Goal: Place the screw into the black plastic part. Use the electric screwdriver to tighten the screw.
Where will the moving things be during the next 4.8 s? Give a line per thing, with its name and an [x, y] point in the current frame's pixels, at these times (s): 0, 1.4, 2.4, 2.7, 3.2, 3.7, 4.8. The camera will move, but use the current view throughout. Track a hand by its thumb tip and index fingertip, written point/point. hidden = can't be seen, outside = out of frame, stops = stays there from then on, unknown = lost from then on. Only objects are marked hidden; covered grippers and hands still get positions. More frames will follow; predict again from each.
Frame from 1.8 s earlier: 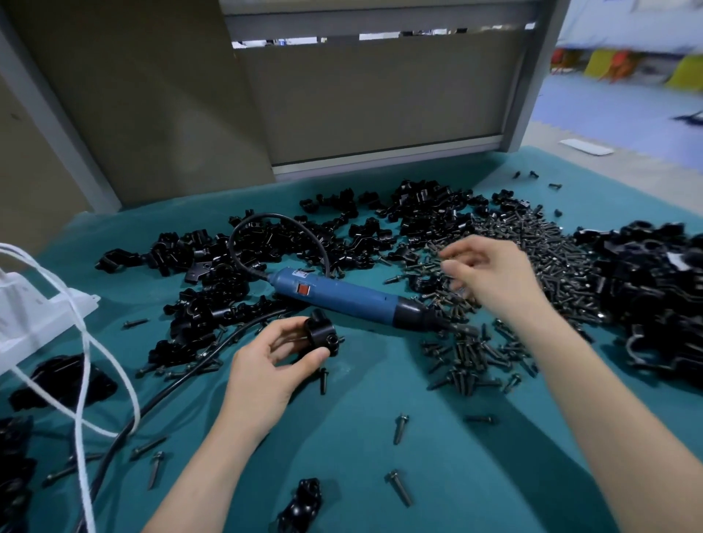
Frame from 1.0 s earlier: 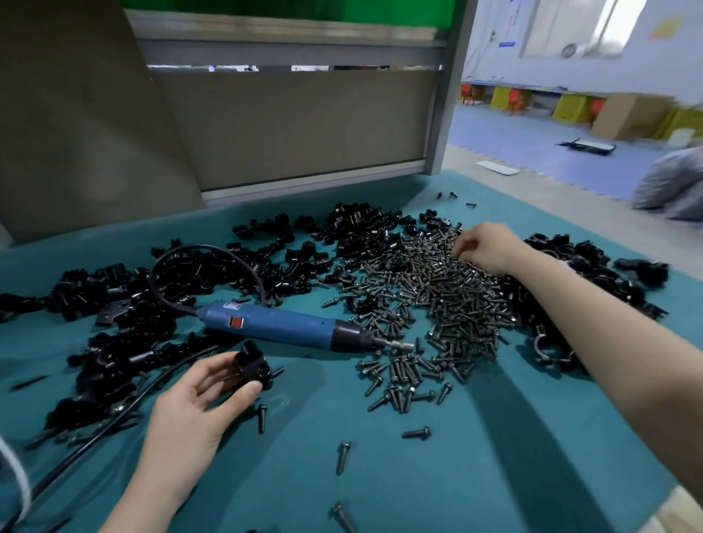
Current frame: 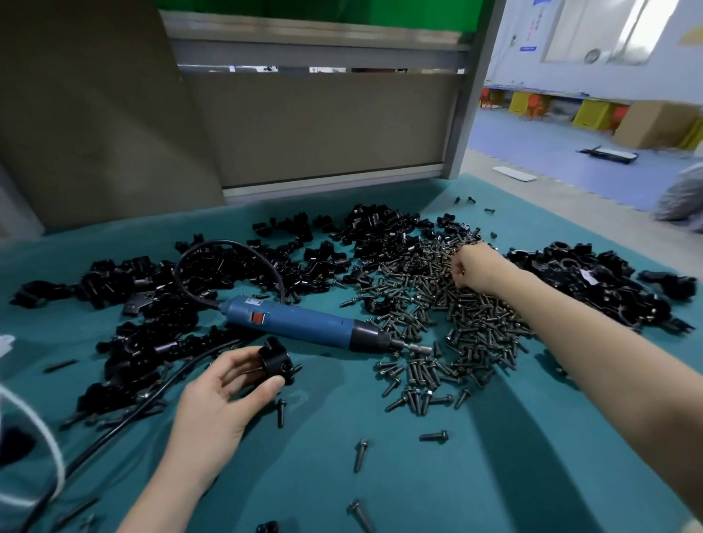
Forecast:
blue electric screwdriver: [308, 325] [308, 325] [308, 325] [321, 325] [338, 246] [361, 252] [351, 233]
black plastic clamp part: [276, 360] [274, 363] [228, 372] [223, 371] [231, 370] [239, 392] [227, 408]
small metal screw: hidden [285, 366] [249, 352] [236, 351] [254, 359] [260, 382] [239, 385]
left hand: [278, 386]/[267, 350] [285, 380]/[269, 353] [243, 353]/[248, 346] [234, 350]/[245, 346] [233, 350]/[244, 355] [241, 372]/[260, 375] [217, 353]/[236, 390]
right hand: [467, 272]/[462, 280] [282, 364]/[286, 356] [252, 338]/[273, 329] [287, 349]/[294, 314] [308, 202]/[300, 212] [355, 207]/[344, 226] [357, 197]/[333, 200]

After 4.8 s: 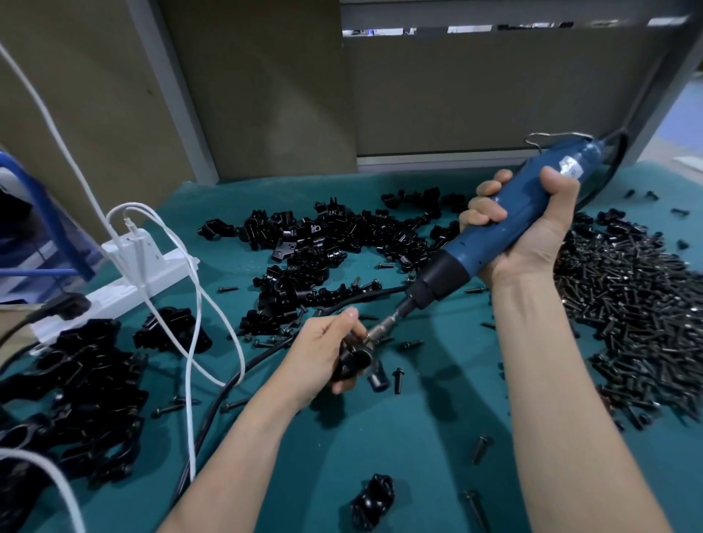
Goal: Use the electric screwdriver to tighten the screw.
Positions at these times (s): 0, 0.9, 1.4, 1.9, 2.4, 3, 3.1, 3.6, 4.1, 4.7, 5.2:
blue electric screwdriver: [507, 215] [520, 217] [528, 212] [542, 214] [538, 218] [513, 227] [498, 236] [461, 242] [505, 224] [512, 222] [510, 219]
black plastic clamp part: [356, 362] [357, 360] [355, 353] [358, 349] [358, 358] [350, 345] [350, 337] [332, 330] [359, 341] [363, 343] [362, 348]
left hand: [355, 310]/[364, 348] [381, 331]/[393, 356] [372, 327]/[391, 331] [355, 303]/[392, 313] [363, 307]/[391, 317] [342, 298]/[369, 312] [342, 298]/[361, 307] [323, 290]/[343, 300] [389, 344]/[371, 326] [394, 351]/[388, 341] [390, 345]/[392, 354]
right hand: [554, 172]/[504, 175] [570, 180]/[521, 175] [585, 172]/[528, 170] [587, 168]/[549, 172] [582, 182]/[546, 175] [539, 176]/[507, 185] [510, 183]/[481, 198] [451, 191]/[432, 213] [524, 170]/[496, 184] [532, 173]/[510, 189] [532, 173]/[508, 188]

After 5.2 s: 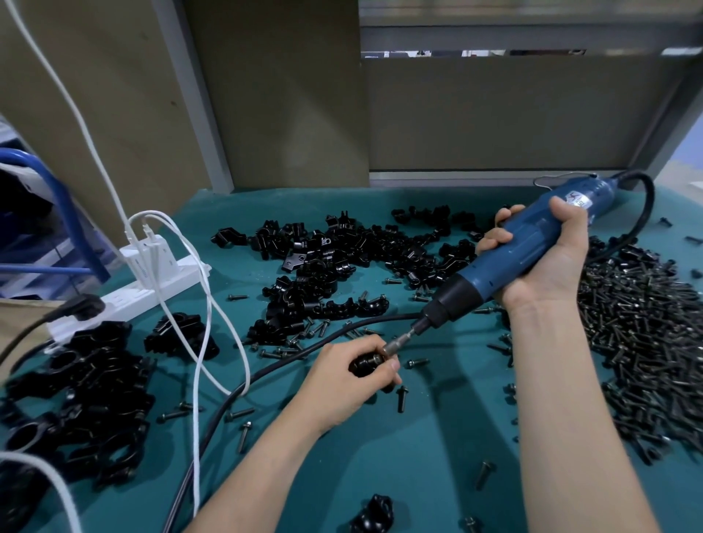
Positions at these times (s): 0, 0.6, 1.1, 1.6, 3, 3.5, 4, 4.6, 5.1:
blue electric screwdriver: [520, 244] [511, 238] [513, 228] [520, 220] [522, 213] [546, 206] [543, 259] [465, 345] [469, 322]
black plastic clamp part: [367, 364] [364, 354] [368, 358] [365, 360] [353, 374] [359, 391] [349, 358] [358, 360] [374, 343]
left hand: [395, 362]/[396, 372] [400, 365]/[381, 359] [411, 374]/[390, 348] [395, 365]/[384, 367] [338, 305]/[377, 363] [373, 323]/[401, 385] [350, 308]/[375, 342] [357, 311]/[371, 329] [376, 351]/[384, 309]
right hand: [543, 199]/[518, 212] [534, 192]/[509, 206] [538, 183]/[512, 196] [533, 176]/[508, 189] [547, 172]/[507, 174] [585, 175]/[513, 173] [563, 183]/[522, 209] [432, 292]/[449, 304] [366, 328]/[396, 358]

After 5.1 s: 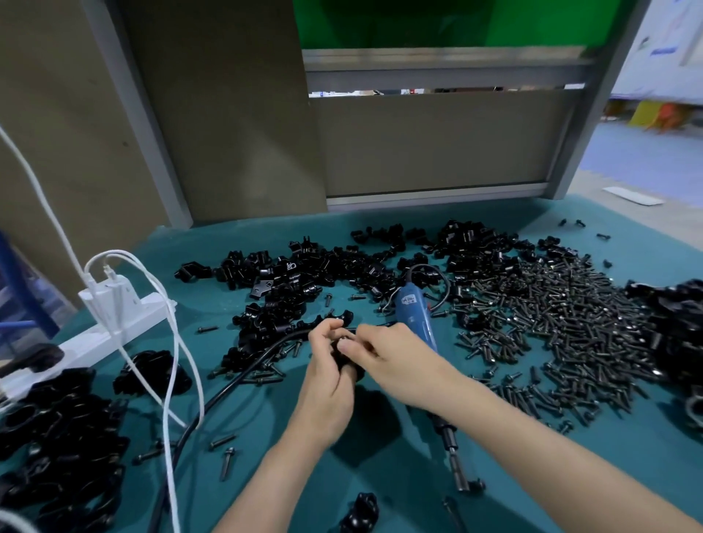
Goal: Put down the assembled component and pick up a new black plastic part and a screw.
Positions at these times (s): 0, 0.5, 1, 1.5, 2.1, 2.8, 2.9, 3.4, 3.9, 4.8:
black plastic clamp part: [345, 353] [348, 348] [341, 350] [340, 350] [327, 357] [332, 359] [334, 360] stops
small metal screw: hidden hidden hidden hidden hidden hidden hidden [444, 318] [341, 332] [343, 336]
left hand: [347, 361]/[351, 321] [368, 351]/[348, 321] [351, 336]/[348, 334] [342, 331]/[359, 338] [325, 328]/[345, 334] [330, 324]/[350, 339] [332, 324]/[352, 339] [331, 324]/[350, 340] [329, 320]/[359, 343] [335, 325]/[363, 340]
right hand: [337, 340]/[366, 364] [359, 317]/[378, 341] [348, 329]/[363, 338] [351, 361]/[349, 335] [523, 340]/[509, 341] [506, 367]/[515, 363] [508, 371]/[513, 365] [450, 324]/[424, 297] [349, 333]/[350, 326] [342, 338]/[358, 342]

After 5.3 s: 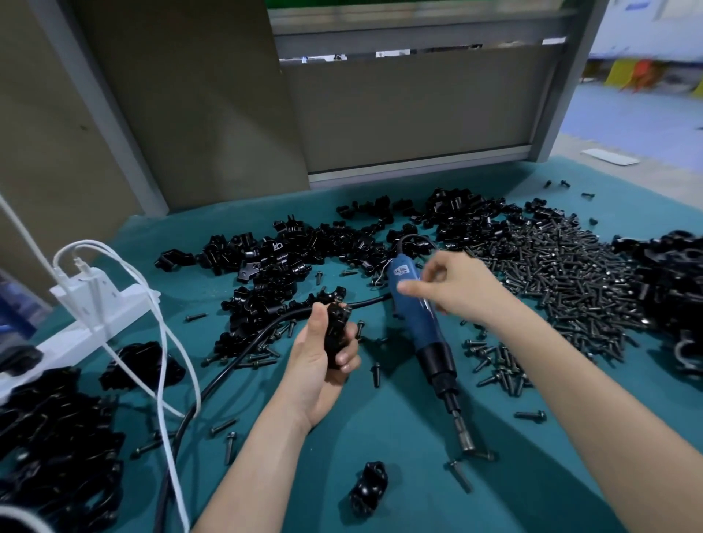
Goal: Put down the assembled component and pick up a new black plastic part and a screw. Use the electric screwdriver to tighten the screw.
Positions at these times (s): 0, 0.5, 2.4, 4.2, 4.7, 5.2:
blue electric screwdriver: [420, 316] [440, 290] [458, 245] hidden hidden [449, 244]
small metal screw: [343, 307] [336, 308] [353, 329] hidden hidden hidden
left hand: [326, 302]/[344, 317] [312, 301]/[347, 309] [345, 312]/[352, 329] [332, 300]/[342, 326] [329, 305]/[343, 325] [329, 306]/[341, 326]
right hand: [393, 286]/[418, 290] [420, 277]/[411, 282] [481, 217]/[447, 233] unknown

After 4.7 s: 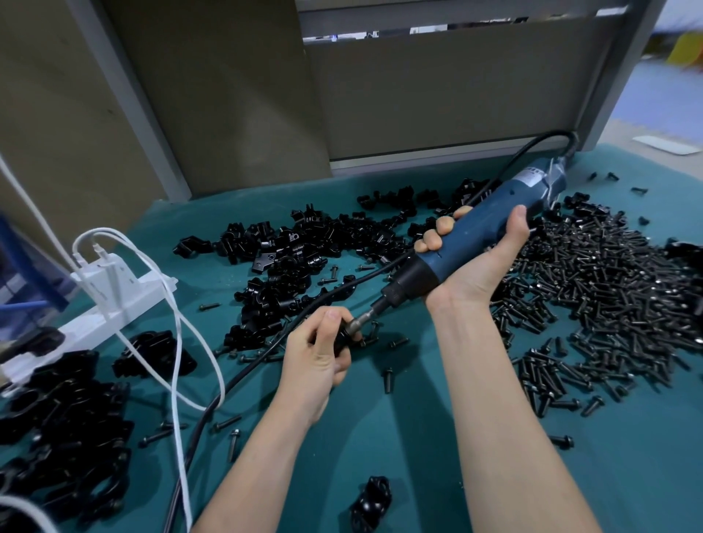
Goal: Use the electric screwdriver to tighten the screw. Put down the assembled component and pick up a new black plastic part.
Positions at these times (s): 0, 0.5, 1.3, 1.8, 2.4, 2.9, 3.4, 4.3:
blue electric screwdriver: hidden [477, 245] hidden hidden [474, 275] [448, 266] [446, 271] [397, 289]
black plastic clamp part: [342, 336] [340, 335] [436, 330] hidden hidden hidden hidden hidden
black plastic clamp part: hidden hidden hidden hidden hidden [344, 224] [295, 263] [302, 311]
left hand: [339, 306]/[354, 327] [339, 308]/[352, 328] [447, 289]/[469, 271] unknown

